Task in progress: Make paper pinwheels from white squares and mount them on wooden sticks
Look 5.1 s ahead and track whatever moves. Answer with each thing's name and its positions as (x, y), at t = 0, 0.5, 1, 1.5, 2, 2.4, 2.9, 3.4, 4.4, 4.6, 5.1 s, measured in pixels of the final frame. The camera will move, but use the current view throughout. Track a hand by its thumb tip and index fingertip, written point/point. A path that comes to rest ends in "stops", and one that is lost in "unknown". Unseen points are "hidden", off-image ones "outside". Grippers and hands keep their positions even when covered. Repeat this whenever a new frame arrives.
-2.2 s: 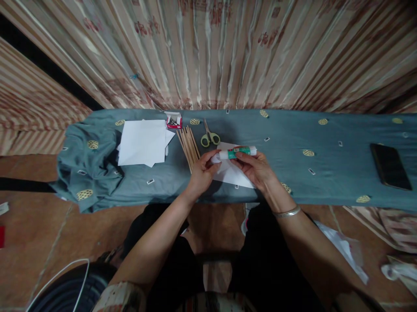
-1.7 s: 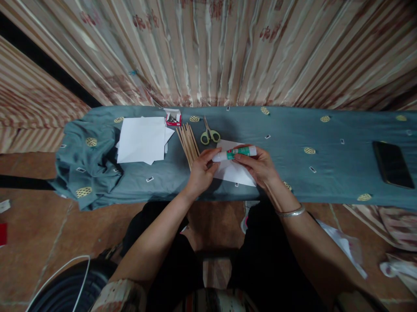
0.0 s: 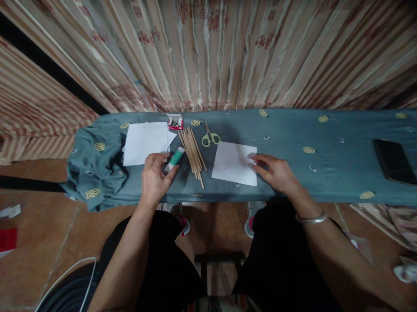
left hand: (179, 166)/(173, 158) (241, 185)/(243, 174) (240, 179)/(241, 179) (238, 185)/(240, 181) (238, 184)/(242, 182) (238, 184)/(242, 181) (237, 183)/(242, 181) stops
right hand: (252, 166)/(249, 160) (252, 187)/(248, 171) (252, 181)/(247, 172) (247, 178)/(245, 179) (245, 176)/(245, 179) (246, 177)/(241, 175) (245, 177)/(239, 176) (245, 177)/(238, 174) (244, 170)/(236, 171) (246, 167)/(238, 169) (263, 161)/(257, 152)

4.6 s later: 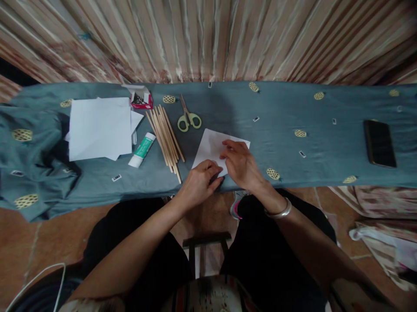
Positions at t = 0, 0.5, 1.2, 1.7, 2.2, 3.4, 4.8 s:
left hand: (221, 178)/(224, 172) (219, 179)/(224, 170) (218, 179)/(224, 170) (218, 179)/(224, 168) (208, 176)/(219, 164) (217, 186)/(221, 184) (220, 185)/(230, 173)
right hand: (231, 157)/(221, 159) (250, 149)/(244, 138) (233, 165)/(221, 164) (242, 156)/(229, 148) (249, 148)/(244, 147) (248, 180)/(245, 163) (230, 167)/(232, 158)

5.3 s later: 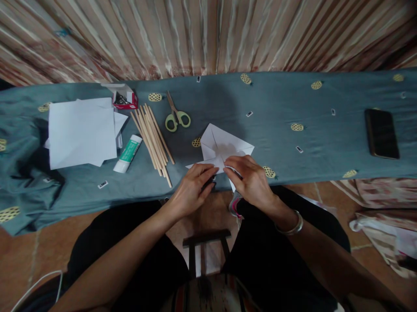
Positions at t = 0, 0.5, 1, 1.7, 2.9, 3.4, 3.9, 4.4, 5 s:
left hand: (213, 183)/(221, 170) (213, 182)/(221, 170) (213, 181)/(220, 170) (213, 181)/(220, 171) (213, 180)/(220, 171) (212, 180)/(221, 171) (212, 180)/(220, 171) (212, 179)/(220, 171) (205, 175)/(212, 159)
right hand: (225, 170)/(221, 166) (226, 170)/(218, 166) (227, 169)/(219, 166) (226, 168)/(216, 162) (227, 166)/(215, 161) (228, 163)/(215, 159) (229, 168)/(218, 161) (231, 163)/(217, 158) (247, 148)/(242, 142)

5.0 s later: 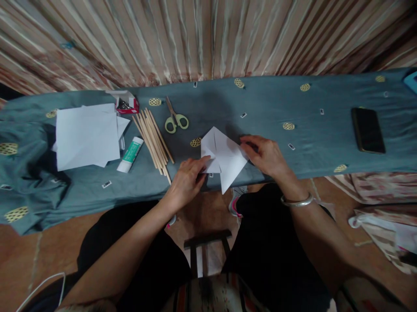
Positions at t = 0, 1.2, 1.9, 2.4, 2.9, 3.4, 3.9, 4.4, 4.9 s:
white paper pinwheel sheet: (218, 157) (208, 161) (207, 160) (206, 158) stops
left hand: (204, 173)/(210, 158) (189, 178)/(194, 175) (200, 175)/(202, 175) (199, 170)/(200, 167) stops
right hand: (243, 147)/(238, 142) (235, 172)/(225, 164) (224, 177)/(216, 169) (215, 177)/(204, 170) (213, 176)/(203, 171) (214, 171)/(203, 161) (213, 171)/(202, 163) (211, 169)/(202, 161) (211, 167)/(200, 162)

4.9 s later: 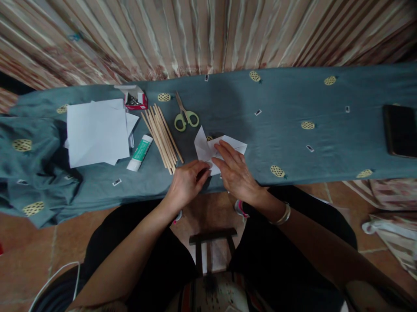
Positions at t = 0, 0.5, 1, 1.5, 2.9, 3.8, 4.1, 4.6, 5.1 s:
white paper pinwheel sheet: (214, 157) (218, 157) (227, 162) (225, 166) (246, 154) (245, 151) stops
wooden stick: (171, 134) (171, 134) (173, 129) stops
left hand: (209, 171)/(211, 170) (209, 175)/(212, 170) (205, 170)/(211, 165) (200, 172)/(213, 157) (239, 176)/(241, 172) (237, 162)/(235, 161) stops
right hand: (222, 167)/(210, 162) (238, 147)/(232, 133) (253, 162)/(248, 150) (241, 162)/(240, 153) (270, 167)/(257, 158) (251, 176)/(243, 166) (250, 176)/(242, 166) (251, 175)/(243, 164) (252, 168)/(242, 156)

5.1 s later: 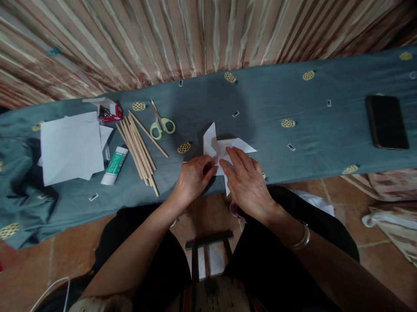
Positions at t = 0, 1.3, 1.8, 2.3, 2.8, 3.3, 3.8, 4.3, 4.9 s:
white paper pinwheel sheet: (220, 157) (215, 160) (217, 164) (207, 170) (197, 165) (197, 165) (197, 165) (197, 165) (213, 168)
small metal thumbtack: hidden hidden hidden hidden hidden hidden hidden (97, 131) (234, 149)
left hand: (215, 168)/(214, 168) (192, 171)/(195, 166) (178, 174)/(182, 168) (176, 175)/(180, 171) (125, 171)/(113, 153) (97, 184)/(83, 165) (95, 187)/(83, 168) (102, 175)/(100, 162) (186, 163)/(188, 154)
right hand: (230, 174)/(220, 162) (224, 166)/(215, 165) (240, 153)/(225, 147) (201, 151)/(196, 142) (126, 135)/(126, 139) (103, 128)/(111, 123) (107, 120)/(111, 125) (90, 129)/(102, 132) (233, 154)/(238, 148)

